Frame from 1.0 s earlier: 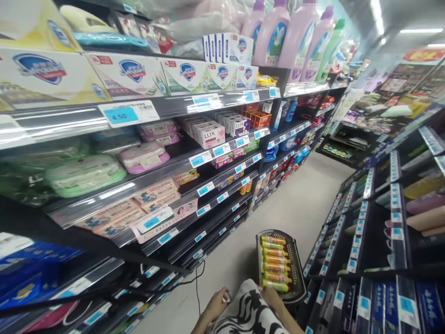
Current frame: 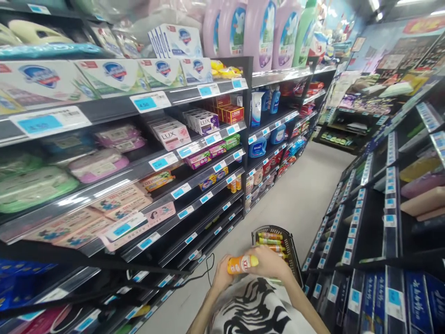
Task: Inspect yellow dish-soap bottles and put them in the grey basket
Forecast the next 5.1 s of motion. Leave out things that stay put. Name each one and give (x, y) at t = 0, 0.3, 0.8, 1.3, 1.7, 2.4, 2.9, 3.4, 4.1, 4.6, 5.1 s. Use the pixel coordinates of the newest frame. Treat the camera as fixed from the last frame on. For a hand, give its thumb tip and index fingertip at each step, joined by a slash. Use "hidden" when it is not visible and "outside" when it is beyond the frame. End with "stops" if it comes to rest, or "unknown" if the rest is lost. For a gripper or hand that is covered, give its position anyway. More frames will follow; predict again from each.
yellow dish-soap bottle: (243, 263) (270, 266) (294, 260) (304, 270) (302, 270) (305, 269) (304, 268) (303, 267) (302, 265) (301, 265) (307, 262)
left hand: (235, 271)/(236, 263) (264, 282)/(261, 273) (310, 315)/(306, 300) (317, 318)/(318, 312) (315, 314)/(315, 314) (315, 313)/(313, 306) (312, 308)/(311, 308) (310, 307)/(309, 307) (308, 305)/(308, 305) (309, 307)/(308, 304) (302, 294)/(304, 279)
right hand: (250, 270)/(249, 263) (273, 253)/(269, 245) (292, 264)/(292, 232) (301, 248)/(294, 229) (298, 249)/(291, 234) (301, 248)/(298, 233) (302, 246)/(307, 245) (301, 245)/(306, 245) (300, 244)/(305, 244) (300, 243)/(302, 243) (306, 229)/(297, 232)

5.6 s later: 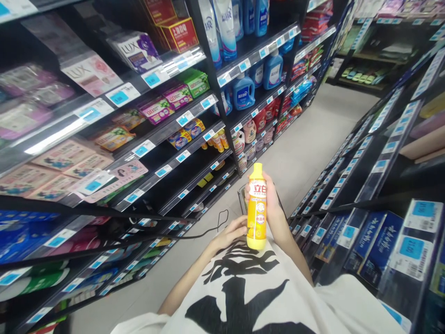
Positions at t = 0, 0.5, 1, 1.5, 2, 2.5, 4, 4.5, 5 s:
yellow dish-soap bottle: (257, 208) (257, 211) (254, 213) (250, 211) (249, 212) (248, 211) (251, 212) (248, 210) (247, 209)
left hand: (247, 228)/(256, 219) (246, 228)/(255, 223) (243, 226)/(251, 220) (239, 218)/(251, 220) (239, 218)/(251, 221) (242, 221)/(256, 221) (252, 230)/(255, 214) (250, 226)/(251, 210) (249, 225)/(246, 213)
right hand: (264, 171)/(249, 179) (262, 171)/(246, 181) (259, 173)/(243, 186) (244, 183)/(236, 188) (254, 177)/(241, 189) (252, 176)/(239, 187) (241, 190)/(242, 181) (238, 189)/(241, 184) (244, 183)/(245, 181)

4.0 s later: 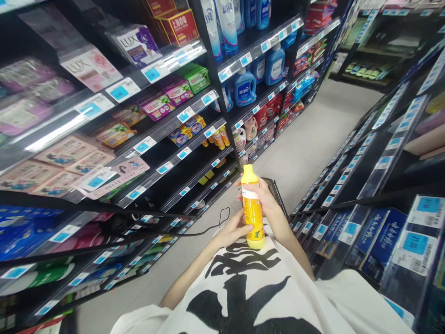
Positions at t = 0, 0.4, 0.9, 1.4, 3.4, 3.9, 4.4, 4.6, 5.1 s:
yellow dish-soap bottle: (252, 208) (249, 206) (249, 205) (247, 202) (237, 195) (235, 194) (234, 193) (234, 193) (223, 187)
right hand: (243, 186)/(244, 177) (240, 185)/(243, 180) (246, 179)/(247, 177) (240, 181)/(245, 175) (230, 196)/(232, 184) (237, 181)/(235, 183) (233, 192)/(229, 190) (249, 165)/(246, 164) (264, 174)/(267, 173)

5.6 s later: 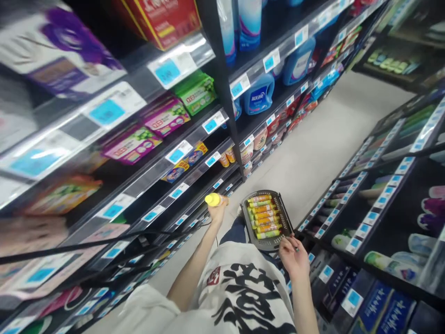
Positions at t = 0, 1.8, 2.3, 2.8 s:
yellow dish-soap bottle: (216, 200) hidden (212, 165) (211, 164)
right hand: (291, 238)/(296, 236) (282, 242)/(285, 242) (280, 236)/(284, 237) (274, 233)/(277, 233)

